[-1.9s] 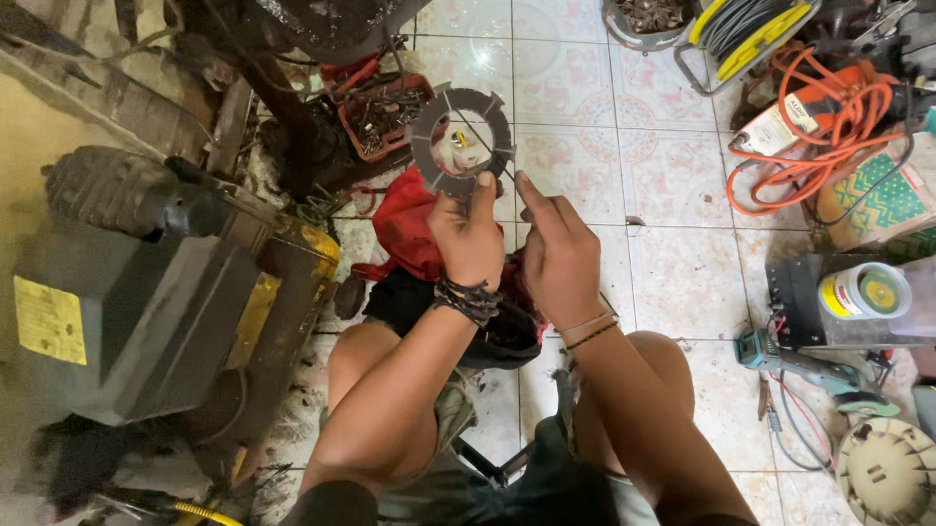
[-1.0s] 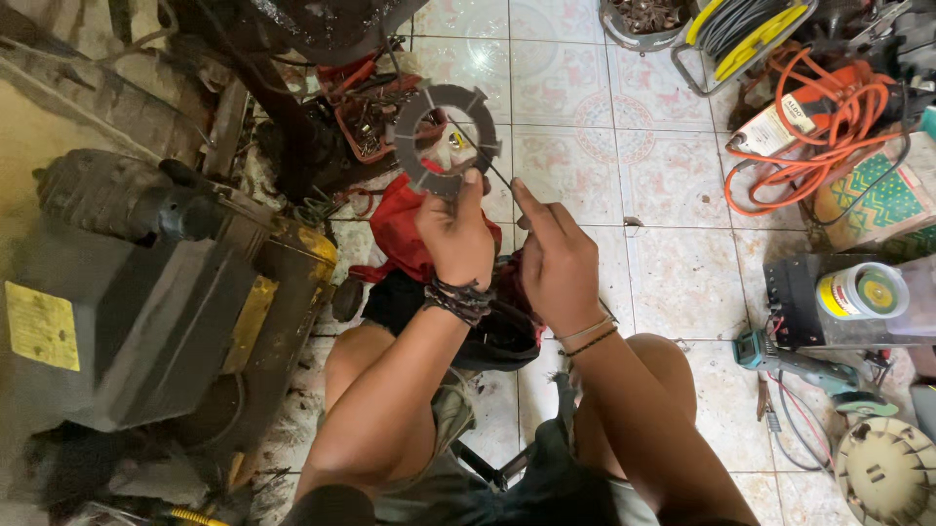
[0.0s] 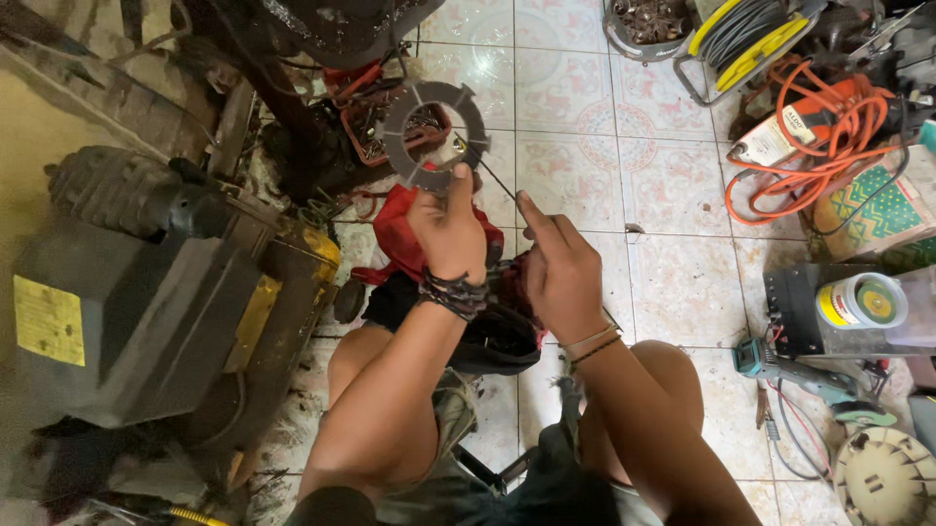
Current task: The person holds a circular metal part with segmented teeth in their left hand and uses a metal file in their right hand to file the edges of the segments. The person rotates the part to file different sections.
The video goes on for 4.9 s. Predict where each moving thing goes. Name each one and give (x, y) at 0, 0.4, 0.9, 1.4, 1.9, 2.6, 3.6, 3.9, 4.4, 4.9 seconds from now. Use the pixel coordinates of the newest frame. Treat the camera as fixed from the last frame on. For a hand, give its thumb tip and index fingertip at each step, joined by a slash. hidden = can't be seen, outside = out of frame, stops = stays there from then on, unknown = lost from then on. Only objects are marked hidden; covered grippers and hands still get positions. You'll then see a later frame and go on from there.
dark toothed clutch plate ring: (434, 136) (437, 142) (416, 137) (436, 145) (467, 158) (446, 149) (452, 151) (431, 144) (459, 154) (458, 152)
left hand: (460, 168)/(466, 169) (465, 178)/(469, 168) (446, 184)/(457, 188) (462, 174)/(476, 185) (490, 192)/(497, 194) (470, 188)/(480, 197) (477, 177)/(489, 187) (458, 181)/(464, 174) (483, 186)/(493, 187) (482, 184)/(488, 181)

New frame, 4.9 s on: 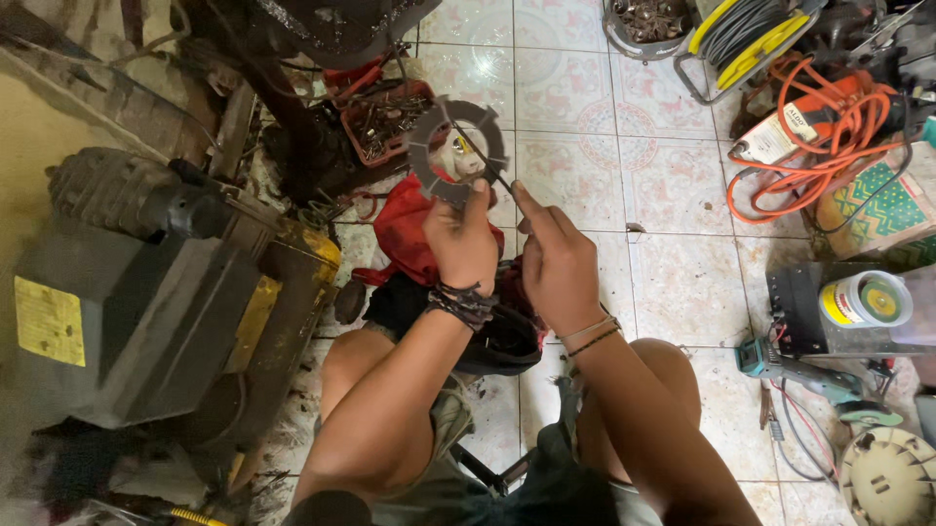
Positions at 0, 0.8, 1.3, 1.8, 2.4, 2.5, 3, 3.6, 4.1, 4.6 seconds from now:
dark toothed clutch plate ring: (456, 150) (376, 114) (474, 127) (462, 129) (446, 125) (449, 127) (479, 147) (404, 108) (479, 123) (503, 137)
thin hacksaw blade (file): (500, 178) (506, 194) (532, 185) (534, 185) (515, 187) (513, 184) (513, 166) (530, 187) (548, 178) (606, 153)
left hand: (480, 182)/(486, 179) (405, 158)/(417, 156) (473, 166)/(484, 151) (481, 168)/(491, 174) (467, 165)/(474, 163) (472, 167)/(479, 165) (503, 183)/(509, 183) (429, 145)/(437, 144) (486, 167)/(492, 166) (492, 180)/(496, 189)
right hand: (540, 231)/(515, 188) (548, 245)/(523, 203) (570, 231)/(548, 197) (558, 226)/(543, 184) (546, 236)/(527, 191) (547, 231)/(525, 187) (546, 220)/(526, 176) (557, 231)/(541, 190) (570, 221)/(558, 181) (601, 204)/(616, 153)

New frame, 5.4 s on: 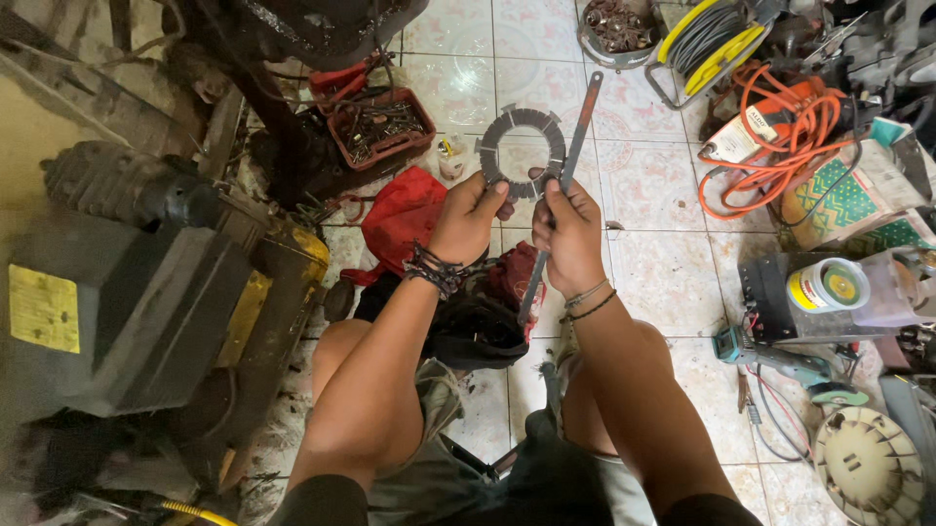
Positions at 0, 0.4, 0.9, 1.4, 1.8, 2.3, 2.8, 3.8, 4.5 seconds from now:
dark toothed clutch plate ring: (522, 152) (501, 131) (506, 130) (507, 128) (506, 128) (509, 133) (508, 131) (517, 137) (511, 131)
thin hacksaw blade (file): (567, 175) (520, 177) (516, 185) stops
left hand: (499, 182)/(509, 195) (468, 171)/(480, 183) (478, 165)/(489, 183) (481, 165)/(494, 177) (477, 168)/(491, 178) (475, 172)/(488, 185) (473, 175)/(485, 189) (484, 178)/(494, 193) (481, 174)/(490, 188)
right hand: (551, 178)/(531, 183) (534, 194)/(504, 209) (525, 202)/(503, 229) (532, 200)/(506, 233) stops

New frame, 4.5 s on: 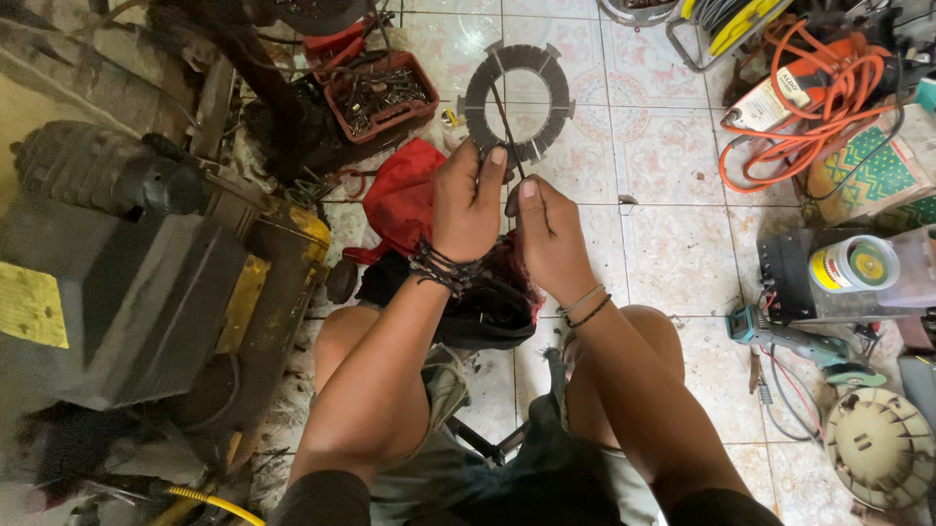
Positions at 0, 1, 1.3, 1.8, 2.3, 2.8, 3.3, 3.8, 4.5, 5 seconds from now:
dark toothed clutch plate ring: (518, 104) (486, 94) (491, 98) (480, 91) (480, 85) (472, 81) stops
thin hacksaw blade (file): (519, 167) (513, 166) (507, 159) (501, 155) (498, 151) (493, 149) (493, 146) stops
left hand: (484, 153)/(495, 168) (464, 137)/(483, 155) (473, 143)/(488, 161) (462, 137)/(480, 151) (462, 134)/(479, 147) (454, 132)/(475, 143) (455, 133)/(475, 145) (451, 133)/(473, 145) (456, 138)/(476, 146) (451, 126)/(472, 138)
right hand: (537, 177)/(509, 214) (535, 205)/(530, 146) (531, 207)/(518, 158) (531, 209)/(514, 161) (530, 209)/(508, 161) (530, 210)/(505, 165) stops

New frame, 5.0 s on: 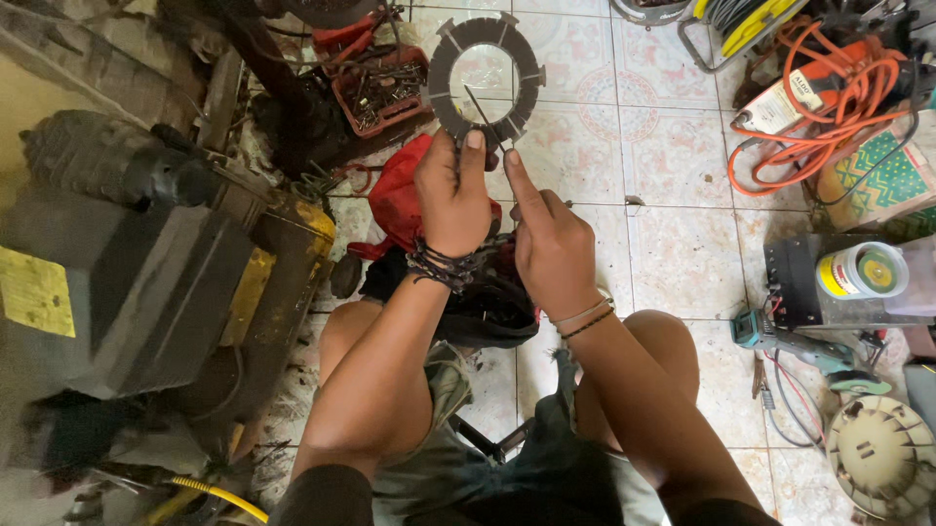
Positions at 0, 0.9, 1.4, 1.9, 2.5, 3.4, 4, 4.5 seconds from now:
dark toothed clutch plate ring: (484, 82) (483, 84) (482, 87) (468, 77) (497, 97) (465, 64) (488, 86) (485, 81)
thin hacksaw blade (file): (500, 142) (500, 144) (492, 135) (490, 146) (498, 133) (548, 146) (521, 145) (502, 148)
left hand: (462, 127)/(483, 139) (466, 131)/(484, 143) (463, 136)/(479, 151) (450, 131)/(468, 151) (479, 140)/(493, 163) (452, 117)/(475, 120) (464, 130)/(488, 151) (456, 127)/(485, 151)
right hand: (534, 207)/(510, 162) (536, 207)/(513, 159) (528, 201)/(503, 152) (529, 211)/(504, 162) (531, 198)/(511, 148) (566, 201)/(564, 150) (554, 212)/(537, 155) (538, 215)/(516, 160)

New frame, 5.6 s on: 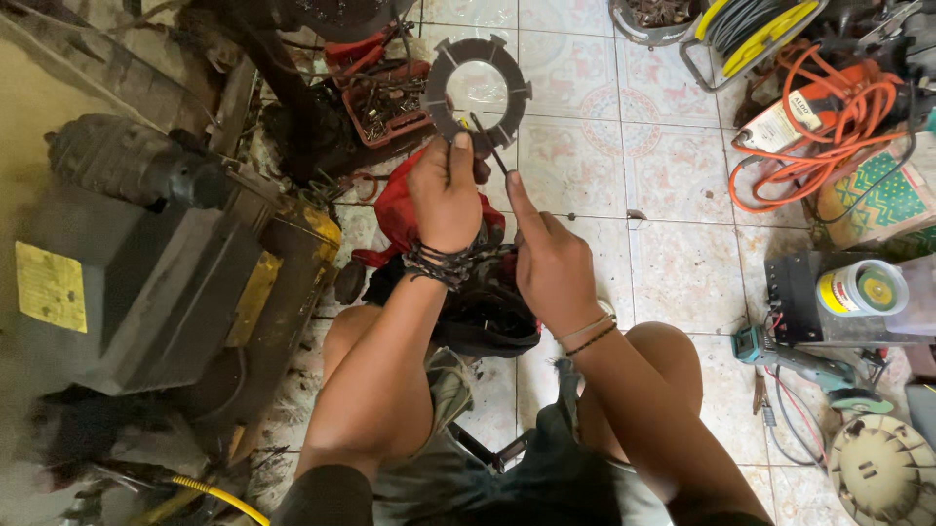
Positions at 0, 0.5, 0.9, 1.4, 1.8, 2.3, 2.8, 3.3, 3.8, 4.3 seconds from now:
dark toothed clutch plate ring: (477, 94) (458, 87) (492, 79) (521, 96) (516, 102) (515, 102) (513, 105) (494, 100) (512, 111) (495, 107)
thin hacksaw blade (file): (500, 164) (491, 167) (563, 166) (548, 149) (532, 165) (527, 163) (519, 148) (511, 162) (514, 149) (513, 164)
left hand: (459, 138)/(483, 162) (432, 134)/(459, 154) (467, 131)/(492, 146) (487, 147)/(509, 162) (489, 146)/(511, 169) (489, 146)/(510, 170) (487, 153)/(499, 177) (471, 145)/(490, 170) (486, 152)/(501, 176) (472, 147)/(492, 165)
right hand: (534, 228)/(513, 176) (527, 230)/(502, 178) (571, 211)/(586, 154) (571, 206)/(565, 157) (553, 215)/(543, 168) (550, 214)/(535, 167) (548, 214)/(529, 172) (542, 225)/(519, 177) (547, 219)/(526, 168) (546, 229)/(523, 180)

